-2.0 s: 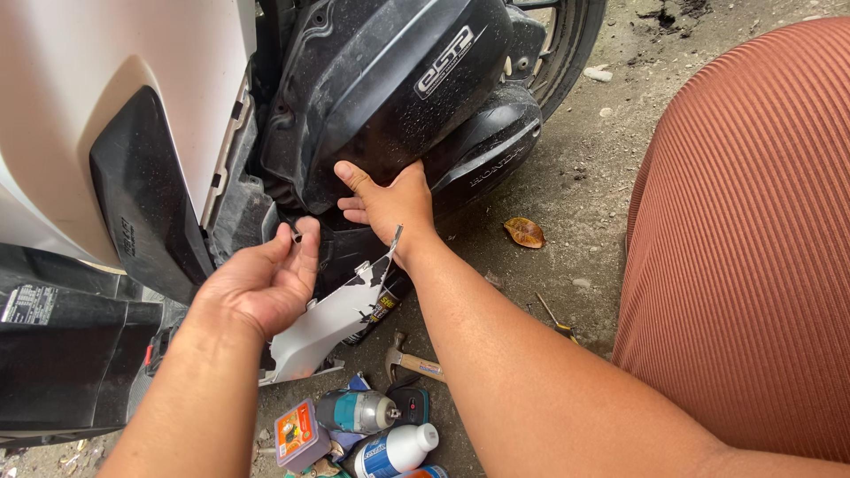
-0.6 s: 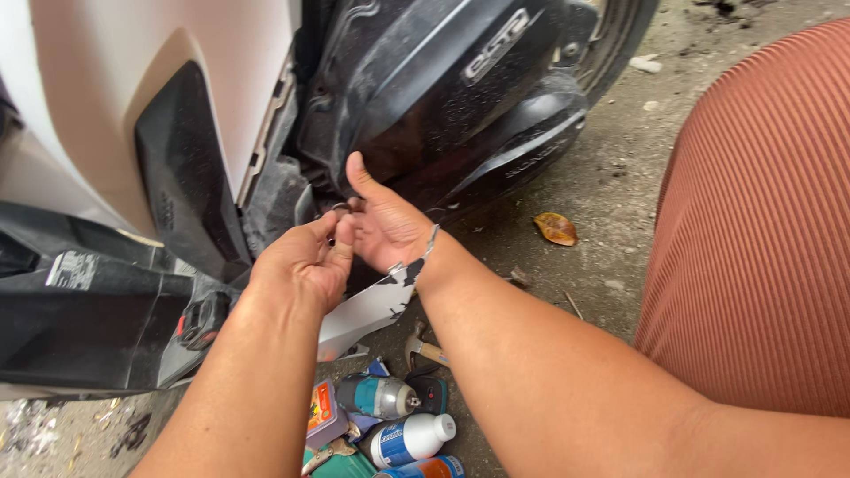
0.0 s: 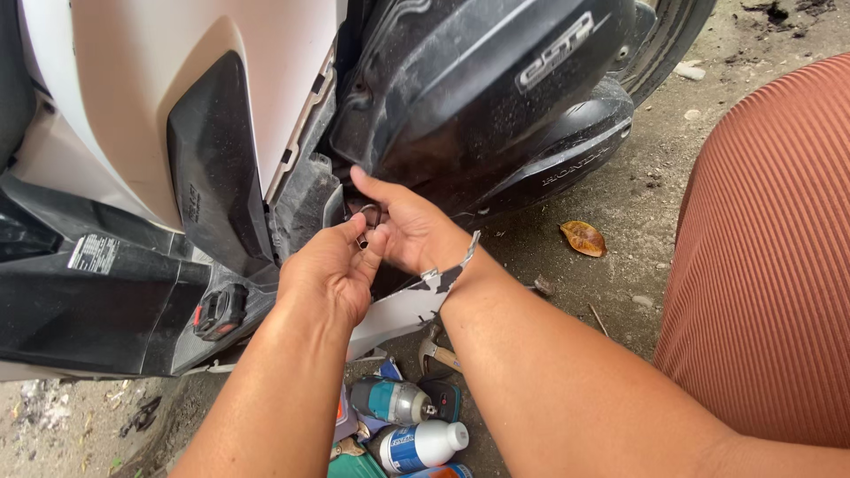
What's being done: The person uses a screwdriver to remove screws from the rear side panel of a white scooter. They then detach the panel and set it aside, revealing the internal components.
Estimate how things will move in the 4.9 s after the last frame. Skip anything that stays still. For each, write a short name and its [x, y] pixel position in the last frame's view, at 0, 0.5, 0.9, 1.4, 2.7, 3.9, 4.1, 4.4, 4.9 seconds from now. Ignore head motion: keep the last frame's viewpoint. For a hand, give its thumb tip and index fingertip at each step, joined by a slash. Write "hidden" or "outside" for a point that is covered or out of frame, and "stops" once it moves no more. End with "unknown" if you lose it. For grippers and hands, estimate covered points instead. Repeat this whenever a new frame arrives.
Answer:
right hand: [357, 173]/[359, 195] [368, 168]/[338, 192] [378, 172]/[348, 195] [375, 169]/[344, 191] [351, 203]/[355, 205] [347, 200]/[355, 203] [349, 198]/[359, 199] [347, 197]/[359, 195] [348, 201]/[361, 206]

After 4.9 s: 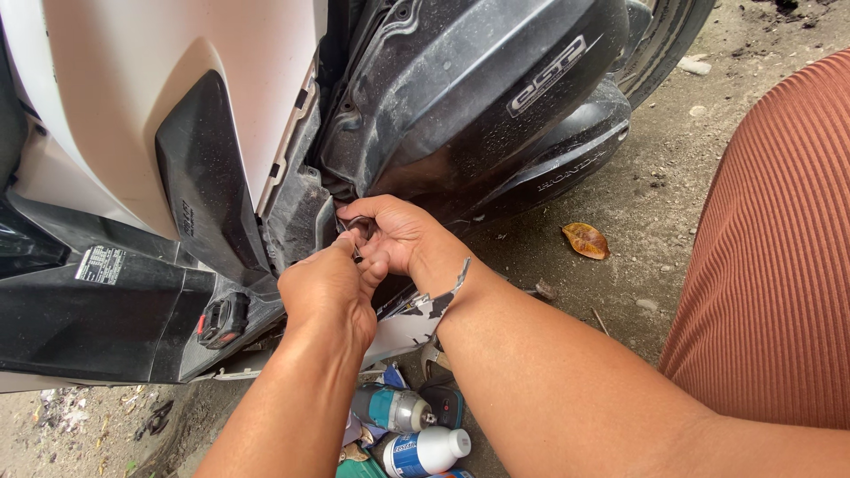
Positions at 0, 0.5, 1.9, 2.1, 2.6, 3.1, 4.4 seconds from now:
silver screwdriver shaft: [351, 243] [353, 239] [345, 232] [348, 240] [332, 229] [339, 241] [340, 234]
left hand: [348, 227]/[361, 234] [353, 226]/[361, 236] [340, 232]/[348, 229] [344, 233]/[353, 243] [339, 239]/[343, 227] [334, 233]/[344, 241] [351, 242]/[354, 232]
right hand: [343, 208]/[356, 213] [340, 208]/[347, 223] [334, 205]/[340, 215] [335, 200]/[336, 210] [332, 199]/[339, 217] [329, 198]/[338, 209] [338, 206]/[355, 220]

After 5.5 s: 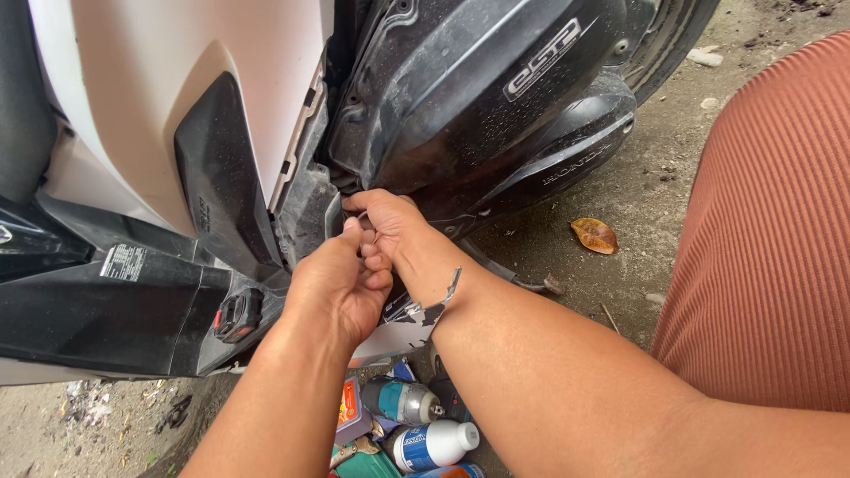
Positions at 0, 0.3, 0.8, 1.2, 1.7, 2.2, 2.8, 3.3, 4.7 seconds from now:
silver screwdriver shaft: [356, 236] [349, 231] [344, 222] [345, 221] [350, 222] [349, 219] [366, 239] [360, 231] [360, 224]
left hand: [355, 228]/[367, 236] [370, 224]/[381, 240] [346, 229]/[361, 234] [359, 229]/[348, 230] [359, 223]/[369, 234] [348, 224]/[357, 220] [361, 235]/[376, 239] [355, 228]/[384, 232] [354, 227]/[373, 240]
right hand: [348, 197]/[357, 212] [347, 194]/[356, 207] [347, 193]/[354, 200] [345, 191]/[349, 205] [348, 187]/[355, 199] [347, 185]/[354, 195] [361, 193]/[362, 208] [353, 198]/[363, 219] [351, 187]/[355, 195]

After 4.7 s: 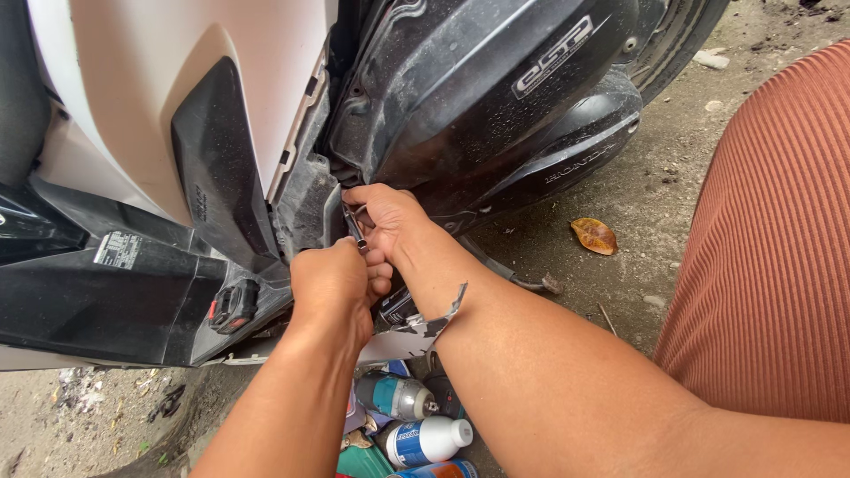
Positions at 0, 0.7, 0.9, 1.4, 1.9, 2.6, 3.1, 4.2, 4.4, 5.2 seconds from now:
silver screwdriver shaft: [355, 230] [348, 226] [351, 230] [352, 219] [353, 228] [368, 246] [363, 232] [338, 215] [309, 224] [267, 299]
black air filter cover: [483, 77] [483, 77] [483, 77] [483, 77] [483, 77] [479, 92] [486, 97] [651, 271] [637, 271] [515, 282]
long white scooter side panel: [381, 345] [381, 345] [381, 345] [381, 345] [381, 345] [381, 345] [381, 345] [381, 345] [381, 345] [275, 289]
left hand: [349, 232]/[368, 245] [347, 229]/[360, 220] [343, 230]/[365, 222] [353, 228]/[356, 217] [349, 227]/[363, 230] [362, 245]/[372, 242] [370, 243]/[392, 239] [353, 263]/[372, 256] [338, 276]/[349, 266] [304, 316]/[311, 306]
right hand: [346, 191]/[350, 199] [345, 192]/[355, 213] [345, 189]/[351, 211] [344, 189]/[352, 205] [346, 194]/[353, 211] [354, 195]/[358, 217] [367, 165]/[377, 197] [548, 241]/[512, 250] [546, 242]/[517, 251] [337, 200]/[342, 210]

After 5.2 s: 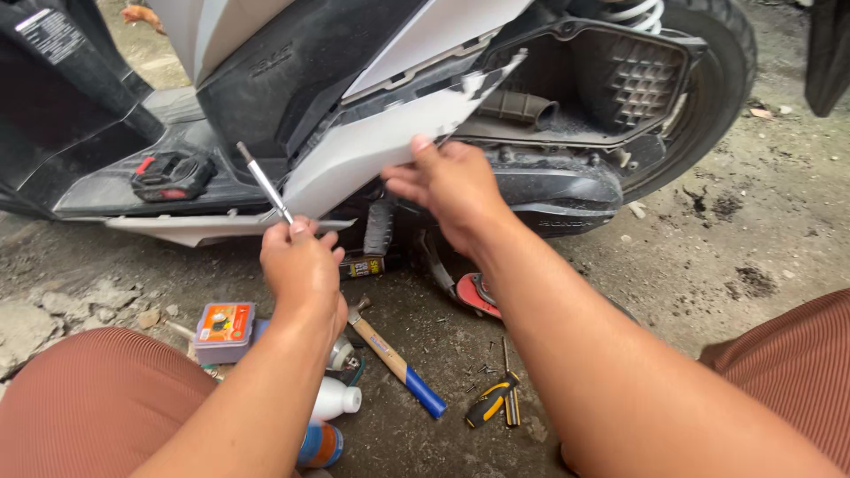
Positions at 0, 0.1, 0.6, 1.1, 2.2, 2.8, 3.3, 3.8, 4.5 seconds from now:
silver screwdriver shaft: [268, 189] [272, 181] [345, 111] [365, 102] [392, 130] [385, 109] [451, 131] [449, 125] [415, 168]
long white scooter side panel: [325, 179] [324, 177] [300, 187] [296, 170] [322, 184] [336, 174] [321, 194] [327, 187] [314, 191]
left hand: [299, 225]/[304, 220] [302, 211]/[302, 204] [345, 139]/[358, 157] [367, 135]/[379, 156] [311, 206]/[293, 247] [256, 212]/[269, 220] [250, 219]/[267, 224] [198, 219]/[174, 237] [184, 226]/[175, 238]
right hand: [416, 139]/[402, 151] [424, 122]/[412, 138] [403, 121]/[426, 154] [414, 94]/[422, 127] [379, 141]/[395, 125] [375, 117]/[395, 112] [414, 128]/[462, 128] [413, 121]/[433, 128] [381, 153]/[405, 144]

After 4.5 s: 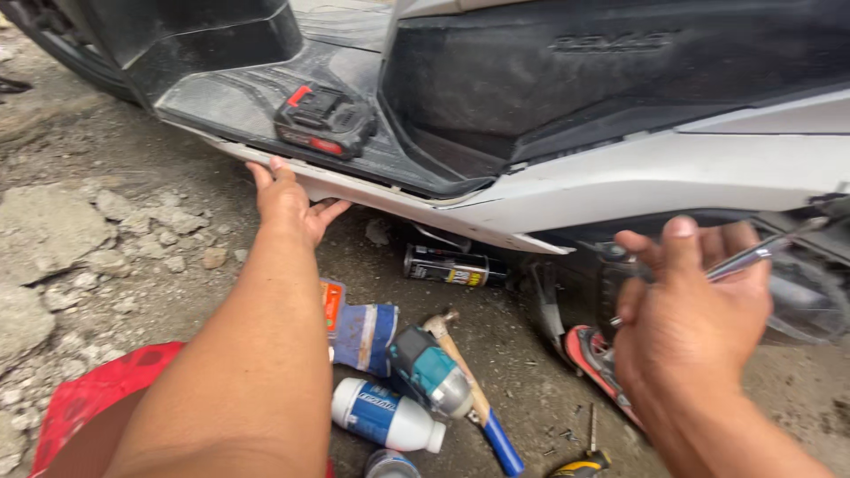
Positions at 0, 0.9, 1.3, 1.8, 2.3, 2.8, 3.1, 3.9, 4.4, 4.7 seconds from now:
silver screwdriver shaft: [730, 266] [460, 210] [477, 227] [673, 218] [803, 238] outside outside outside outside outside
long white scooter side panel: [505, 206] [528, 183] [528, 205] [508, 195] [520, 204] [535, 207] [537, 205] [538, 203] [541, 254] [549, 260]
left hand: [280, 161]/[257, 166] [247, 152]/[287, 162] [255, 151]/[272, 155] [322, 182]/[334, 180] [371, 190]/[387, 202] [501, 218]/[517, 217] [517, 221]/[516, 218] [498, 227]/[518, 224] [469, 213]/[494, 219] [462, 217]/[496, 219]
right hand: [684, 221]/[706, 212] [467, 230]/[460, 177] [468, 241]/[458, 206] [636, 191]/[628, 218] [731, 193]/[746, 213] [848, 197]/[830, 202] outside/[832, 193] [823, 193]/[816, 200] [795, 336]/[782, 289] [767, 361]/[747, 346]

